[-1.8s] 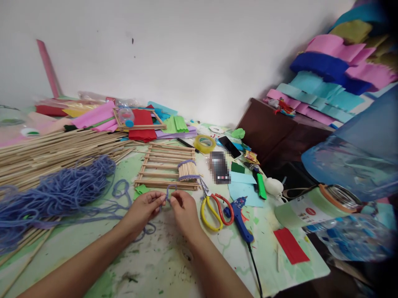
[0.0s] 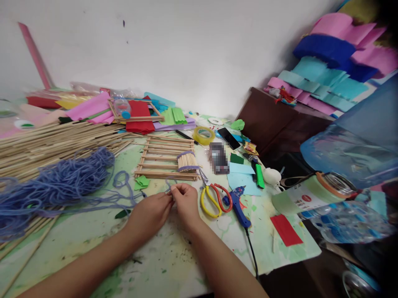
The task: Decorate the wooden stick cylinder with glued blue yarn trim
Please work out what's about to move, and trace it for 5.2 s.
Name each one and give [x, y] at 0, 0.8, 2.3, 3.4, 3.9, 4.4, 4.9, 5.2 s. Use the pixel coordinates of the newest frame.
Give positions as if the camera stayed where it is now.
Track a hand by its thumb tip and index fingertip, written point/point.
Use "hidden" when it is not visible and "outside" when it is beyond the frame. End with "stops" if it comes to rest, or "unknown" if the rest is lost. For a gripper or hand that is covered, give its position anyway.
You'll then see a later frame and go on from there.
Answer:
left hand: [171, 202]/[171, 205] [169, 190]/[170, 198] [167, 186]/[164, 191] [165, 197]/[164, 201] [164, 195]/[165, 197] [165, 193]/[164, 198] [168, 192]/[165, 197] [168, 195]/[166, 197]
right hand: [173, 187]/[170, 191] [171, 189]/[167, 195] [165, 196]/[166, 191] [170, 198]/[169, 201] [170, 196]/[169, 200] [168, 198]/[167, 203] [171, 192]/[167, 197] [171, 189]/[169, 195]

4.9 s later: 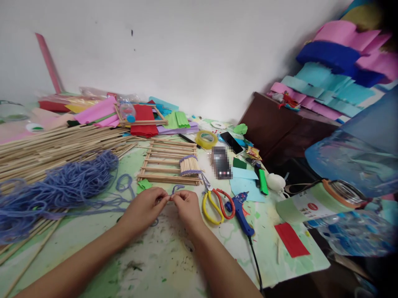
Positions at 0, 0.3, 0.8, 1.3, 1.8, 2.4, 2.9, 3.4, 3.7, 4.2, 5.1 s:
left hand: [169, 196]/[167, 201] [169, 199]/[168, 201] [168, 191]/[167, 193] [169, 194]/[166, 198] [173, 197]/[171, 201] [169, 195]/[170, 197] [168, 190]/[167, 193] [170, 189]/[168, 192] [171, 191]/[170, 193] stops
right hand: [173, 195]/[169, 201] [173, 193]/[171, 199] [172, 193]/[170, 199] [168, 200]/[167, 208] [170, 196]/[166, 203] [171, 197]/[164, 201] [166, 203]/[164, 207] [172, 195]/[172, 192] [171, 194]/[168, 200] [171, 195]/[169, 200] [171, 196]/[172, 202]

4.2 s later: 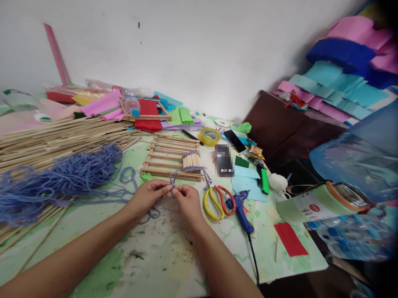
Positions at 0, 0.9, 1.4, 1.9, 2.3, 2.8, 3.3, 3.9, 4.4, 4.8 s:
left hand: [175, 187]/[174, 189] [174, 191]/[174, 190] [172, 189]/[170, 191] [172, 190]/[172, 193] [173, 192]/[174, 194] [173, 189]/[171, 191] [173, 190]/[172, 193] [173, 190]/[173, 194] [171, 190]/[171, 192] [168, 188]/[165, 191]

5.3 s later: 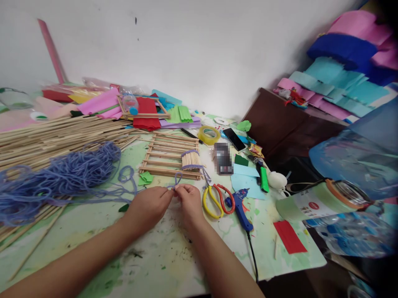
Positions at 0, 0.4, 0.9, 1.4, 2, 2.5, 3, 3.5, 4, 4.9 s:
blue yarn strand: [174, 187] [174, 186] [165, 189] [169, 187] [170, 188] [169, 188] [169, 189] [168, 188] [167, 185] [167, 184]
left hand: [170, 197]/[170, 198] [171, 190]/[170, 189] [168, 188]/[163, 192] [170, 184]/[168, 189] [171, 191]/[169, 195] [171, 191]/[167, 198] [169, 193]/[168, 198] [166, 191]/[167, 195] [171, 189]/[168, 193] [171, 187]/[169, 189]
right hand: [177, 187]/[174, 193] [176, 186]/[174, 192] [164, 199]/[165, 206] [169, 193]/[168, 200] [171, 192]/[169, 199] [170, 194]/[167, 200] [170, 193]/[166, 200] [172, 191]/[172, 197] [171, 191]/[171, 198] [167, 197]/[164, 200]

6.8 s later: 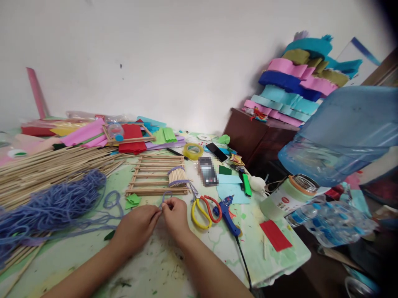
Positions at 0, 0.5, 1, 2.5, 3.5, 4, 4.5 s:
left hand: [160, 212]/[159, 217] [162, 217]/[163, 218] [162, 207]/[162, 210] [158, 203]/[157, 204] [165, 214]/[165, 214] [161, 209]/[161, 208] [159, 209]/[159, 205]
right hand: [164, 204]/[160, 206] [168, 201]/[167, 203] [160, 207]/[156, 209] [156, 208]/[156, 211] [170, 199]/[166, 201] [163, 201]/[161, 209] [163, 206]/[161, 212]

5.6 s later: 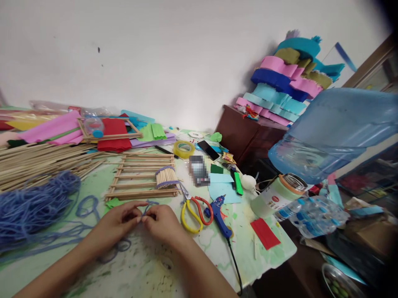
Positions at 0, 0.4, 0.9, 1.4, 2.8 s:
left hand: [144, 216]/[150, 205] [142, 218]/[151, 206] [138, 213]/[143, 214] [143, 219]/[146, 220] [143, 213]/[145, 219]
right hand: [145, 219]/[140, 224] [148, 217]/[144, 223] [149, 213]/[147, 220] [149, 209]/[148, 218] [147, 213]/[141, 220]

